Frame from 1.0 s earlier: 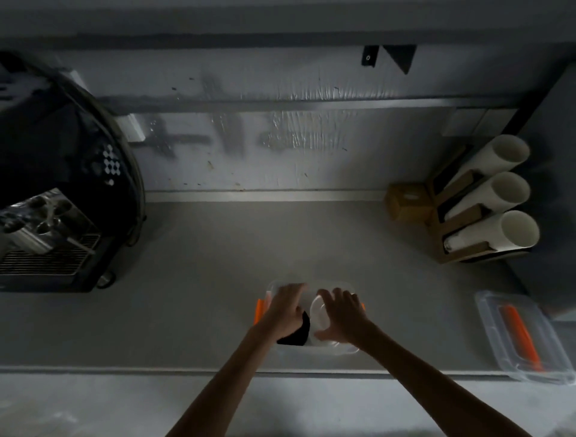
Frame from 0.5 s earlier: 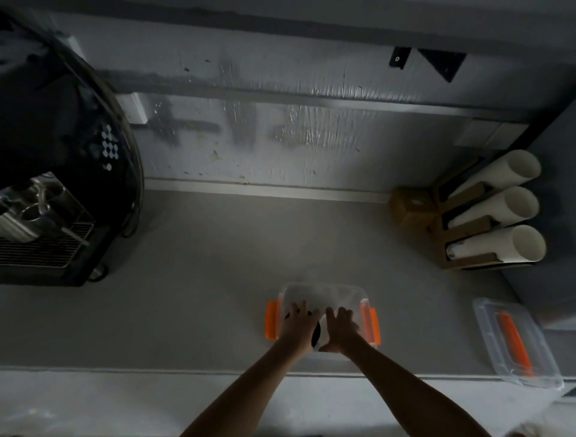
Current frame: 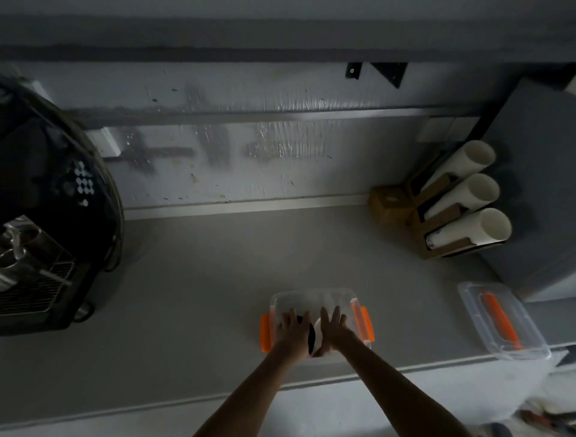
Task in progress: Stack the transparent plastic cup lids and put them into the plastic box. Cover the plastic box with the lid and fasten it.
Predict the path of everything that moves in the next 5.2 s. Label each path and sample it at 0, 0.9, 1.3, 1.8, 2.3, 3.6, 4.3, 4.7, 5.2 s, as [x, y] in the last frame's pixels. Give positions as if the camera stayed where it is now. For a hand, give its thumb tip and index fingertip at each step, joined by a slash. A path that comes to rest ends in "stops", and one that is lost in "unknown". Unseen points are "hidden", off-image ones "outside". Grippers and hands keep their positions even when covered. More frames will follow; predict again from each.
clear plastic box with orange latches: [316, 325] [294, 303] [297, 304] [300, 313] stops
clear box lid with orange handle: [502, 320] [502, 320] [502, 320] [502, 320] [499, 322] [307, 301] [296, 298] stops
stack of black cup lids: [301, 335] [277, 312] [278, 309] [284, 323] stops
stack of transparent cup lids: [329, 333] [311, 307] [313, 307] [318, 318] stops
left hand: [312, 349]/[306, 310] [269, 294]/[259, 286] [270, 309]/[261, 283] [416, 305]/[411, 301] [493, 334]/[469, 320] [270, 309]/[273, 298] [260, 302]/[257, 292] [271, 289]/[257, 268] [274, 282]/[257, 264]
right hand: [309, 349]/[328, 306] [329, 307]/[337, 286] [342, 311]/[345, 285] [483, 314]/[466, 323] [532, 337]/[536, 340] [366, 320]/[358, 307] [335, 293]/[337, 296] [321, 278]/[335, 262] [315, 273]/[326, 255]

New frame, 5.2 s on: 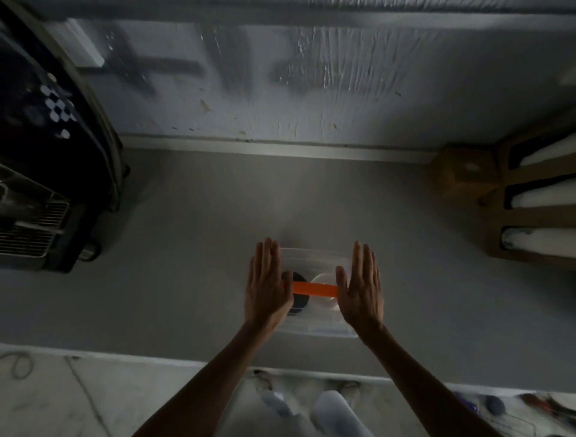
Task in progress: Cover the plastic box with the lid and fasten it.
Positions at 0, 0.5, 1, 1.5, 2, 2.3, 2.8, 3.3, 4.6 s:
clear plastic box with orange latches: [313, 296] [313, 296] [313, 296] [319, 325] [320, 323] [319, 322] [317, 318] [321, 291] [318, 192]
clear box lid with orange handle: [313, 289] [312, 309] [320, 328] [319, 327] [319, 325] [319, 324] [319, 321] [322, 291] [319, 178]
stack of black cup lids: [294, 295] [294, 295] [294, 295] [294, 295] [294, 295] [294, 295] [296, 326] [299, 298] [297, 196]
stack of transparent cup lids: [328, 291] [328, 291] [328, 291] [328, 291] [328, 291] [328, 291] [337, 328] [339, 301] [334, 198]
left hand: [287, 269]/[270, 243] [269, 294]/[251, 275] [264, 311]/[234, 291] [280, 335]/[264, 310] [269, 331]/[243, 308] [270, 330]/[251, 308] [280, 329]/[259, 308] [300, 306]/[287, 294] [294, 178]/[266, 150]
right hand: [341, 268]/[360, 244] [354, 294]/[364, 268] [357, 320]/[399, 286] [356, 344]/[401, 319] [356, 342]/[354, 331] [369, 344]/[374, 328] [361, 343]/[373, 321] [352, 319]/[353, 307] [362, 196]/[374, 205]

